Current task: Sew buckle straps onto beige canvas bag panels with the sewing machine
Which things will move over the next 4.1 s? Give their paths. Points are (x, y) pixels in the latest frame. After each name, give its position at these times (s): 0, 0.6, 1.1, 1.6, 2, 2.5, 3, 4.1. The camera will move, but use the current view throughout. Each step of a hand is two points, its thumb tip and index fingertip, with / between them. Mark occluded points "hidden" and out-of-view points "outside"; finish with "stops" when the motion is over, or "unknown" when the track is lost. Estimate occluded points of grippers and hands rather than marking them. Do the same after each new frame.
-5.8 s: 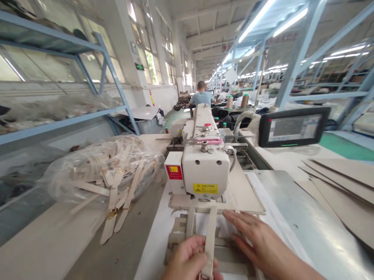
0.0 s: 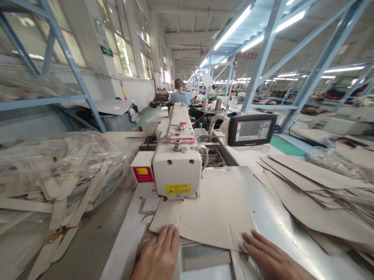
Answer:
beige canvas bag panel: (205, 208) (195, 202) (199, 198) (197, 193) stops
left hand: (163, 248)/(178, 230) (162, 247)/(178, 228) (158, 216)/(170, 205) (163, 214)/(171, 202) (166, 211)/(173, 202) (164, 221)/(171, 204) (165, 223)/(170, 207) (156, 232)/(166, 211)
right hand: (261, 275)/(240, 244) (229, 244)/(215, 230) (219, 211)/(211, 198) (223, 222)/(208, 208) (220, 204)/(208, 193) (213, 219)/(208, 203) (217, 213)/(217, 200) (214, 216)/(207, 204)

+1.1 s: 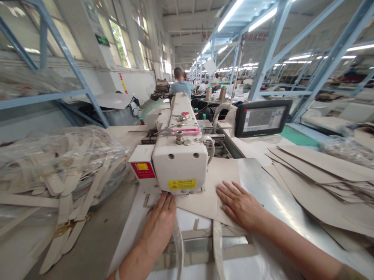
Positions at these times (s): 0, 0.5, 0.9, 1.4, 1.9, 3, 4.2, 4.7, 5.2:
beige strap with gold buckle: (85, 211) (85, 211) (85, 211) (85, 211) (85, 211) (85, 211) (85, 211) (84, 208) (142, 225)
beige canvas bag panel: (205, 194) (202, 188) stops
left hand: (162, 211)/(174, 200) (167, 210)/(175, 197) (171, 206)/(177, 196) (169, 215)/(175, 199) (170, 218)/(175, 202) (161, 227)/(170, 206) (143, 213)/(147, 207) (87, 207)/(89, 205) unknown
right hand: (225, 206)/(216, 192) (230, 217)/(214, 202) (226, 199)/(213, 187) (219, 214)/(213, 197) (223, 207)/(223, 195) (220, 211)/(213, 198) unknown

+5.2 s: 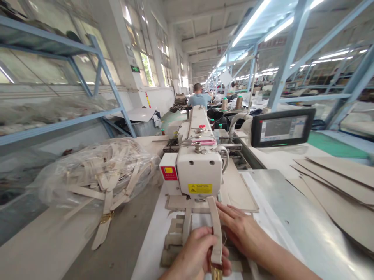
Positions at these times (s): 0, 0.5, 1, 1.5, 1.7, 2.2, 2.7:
beige strap with gold buckle: (165, 221) (219, 248) (217, 249) (214, 243) (212, 242) (212, 247) (208, 251)
right hand: (229, 225)/(211, 207) (225, 217)/(211, 201) (215, 215)/(206, 204) (211, 208)/(206, 204) (212, 207)/(208, 205) (214, 217)/(209, 209) (211, 220)/(206, 209)

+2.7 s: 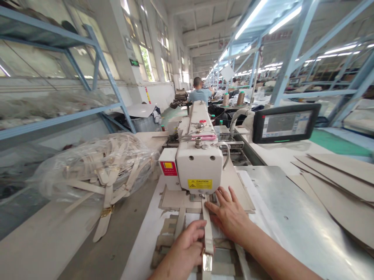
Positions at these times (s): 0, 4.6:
right hand: (210, 215)/(205, 204) (238, 213)/(226, 202)

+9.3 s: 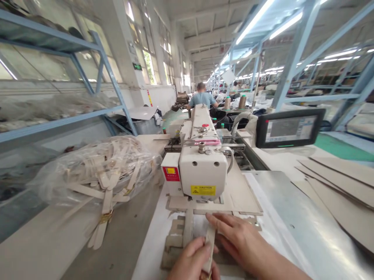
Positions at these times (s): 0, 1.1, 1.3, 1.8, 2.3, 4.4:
beige strap with gold buckle: (208, 257) (222, 244) (221, 246) (218, 250) (213, 256) hidden
right hand: (223, 231)/(208, 215) (219, 212)/(208, 204) (219, 212)/(209, 205) (216, 215)/(210, 205) (214, 220)/(208, 208) (339, 196)/(334, 184)

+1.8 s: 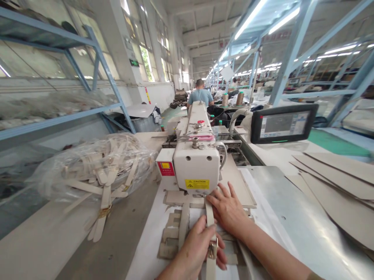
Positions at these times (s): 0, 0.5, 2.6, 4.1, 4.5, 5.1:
beige strap with gold buckle: (212, 240) (207, 246) hidden hidden hidden hidden
beige canvas bag panel: hidden hidden hidden (267, 164) (258, 178) (214, 194)
left hand: (219, 223)/(217, 222) (209, 235)/(203, 219) unknown
right hand: (211, 208)/(206, 199) (209, 213)/(203, 202) (327, 188)/(323, 177) (273, 192)/(266, 185) (263, 217)/(250, 212) (231, 243)/(217, 224)

